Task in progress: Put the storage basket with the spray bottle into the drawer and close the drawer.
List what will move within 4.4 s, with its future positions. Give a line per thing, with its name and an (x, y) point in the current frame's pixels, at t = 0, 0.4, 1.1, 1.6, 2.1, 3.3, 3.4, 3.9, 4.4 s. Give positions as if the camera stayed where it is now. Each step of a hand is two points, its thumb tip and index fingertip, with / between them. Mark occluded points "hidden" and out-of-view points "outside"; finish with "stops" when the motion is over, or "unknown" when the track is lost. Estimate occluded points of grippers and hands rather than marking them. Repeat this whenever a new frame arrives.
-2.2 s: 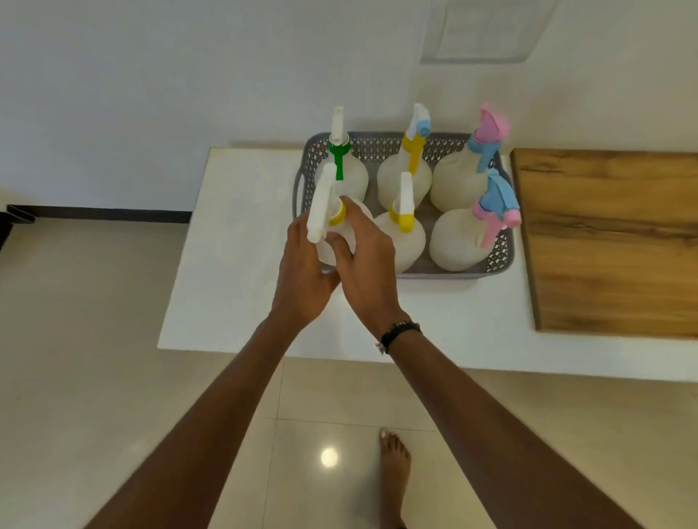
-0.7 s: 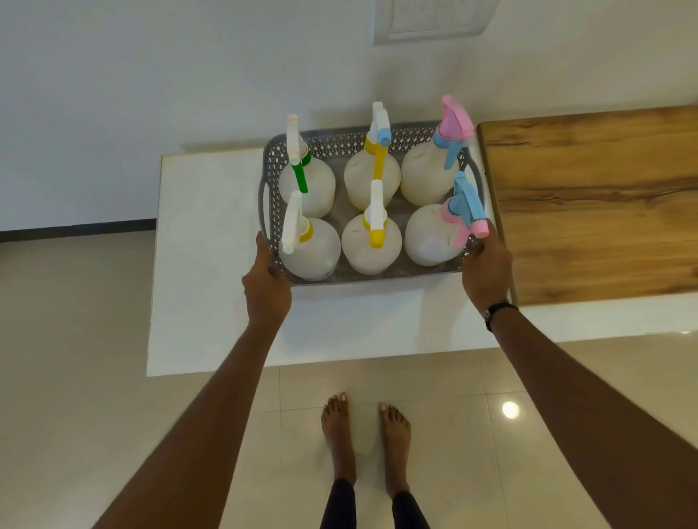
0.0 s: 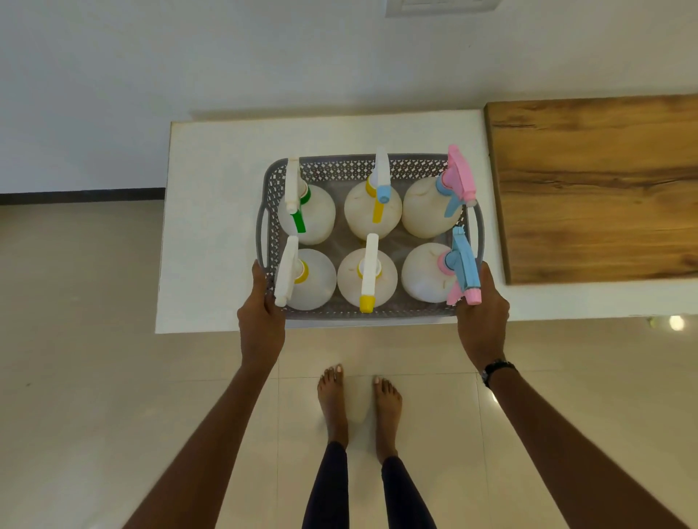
white drawer: hidden hidden (330, 331) (325, 333) (333, 349) (334, 416) (334, 417) (335, 424) (335, 424)
left hand: (275, 298)/(252, 261) (271, 303)/(249, 268) (179, 334)/(164, 331) (169, 325)/(164, 324) (173, 346)/(164, 355) (326, 502)/(317, 489) (326, 506)/(318, 498) (320, 488)/(305, 466) (246, 279)/(259, 281)
right hand: (469, 289)/(476, 262) (469, 289)/(474, 264) (367, 353)/(361, 346) (333, 344)/(328, 335) (332, 364)/(334, 358) (358, 517)/(363, 460) (357, 522)/(363, 466) (364, 498)/(372, 454) (488, 267)/(483, 275)

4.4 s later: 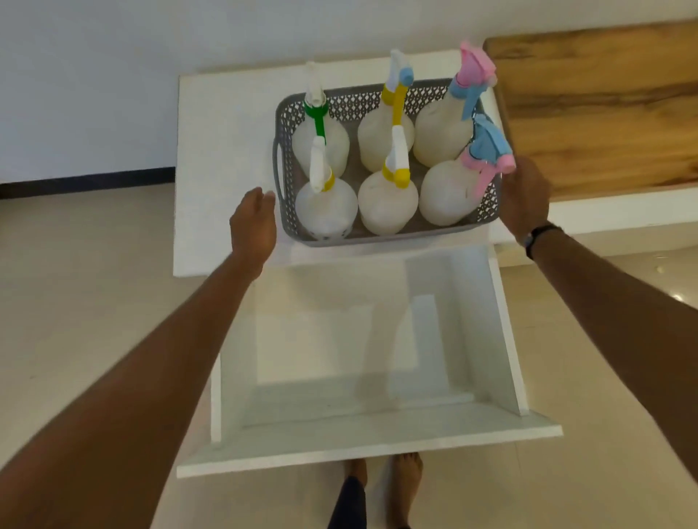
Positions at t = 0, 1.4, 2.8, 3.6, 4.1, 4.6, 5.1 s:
white spray bottle with white nozzle and yellow collar: (325, 200) (320, 423) (316, 356) (320, 361) (319, 348) (318, 304) hidden
gray perforated storage basket: (389, 164) (395, 369) (358, 320) (358, 332) (357, 319) (352, 286) (362, 283)
white drawer: (365, 354) (365, 354) (365, 354) (365, 354) (360, 344) (358, 319) (356, 295)
left hand: (270, 194)/(282, 200) (281, 398)/(280, 373) (292, 343)/(293, 333) (334, 405)/(320, 379) (329, 384)/(317, 359) (325, 320)/(311, 298) (361, 306)/(330, 249)
right hand: (510, 164)/(503, 182) (515, 368)/(504, 360) (430, 328)/(422, 323) (415, 399)/(426, 373) (409, 376)/(420, 349) (400, 314)/(407, 288) (365, 302)/(388, 239)

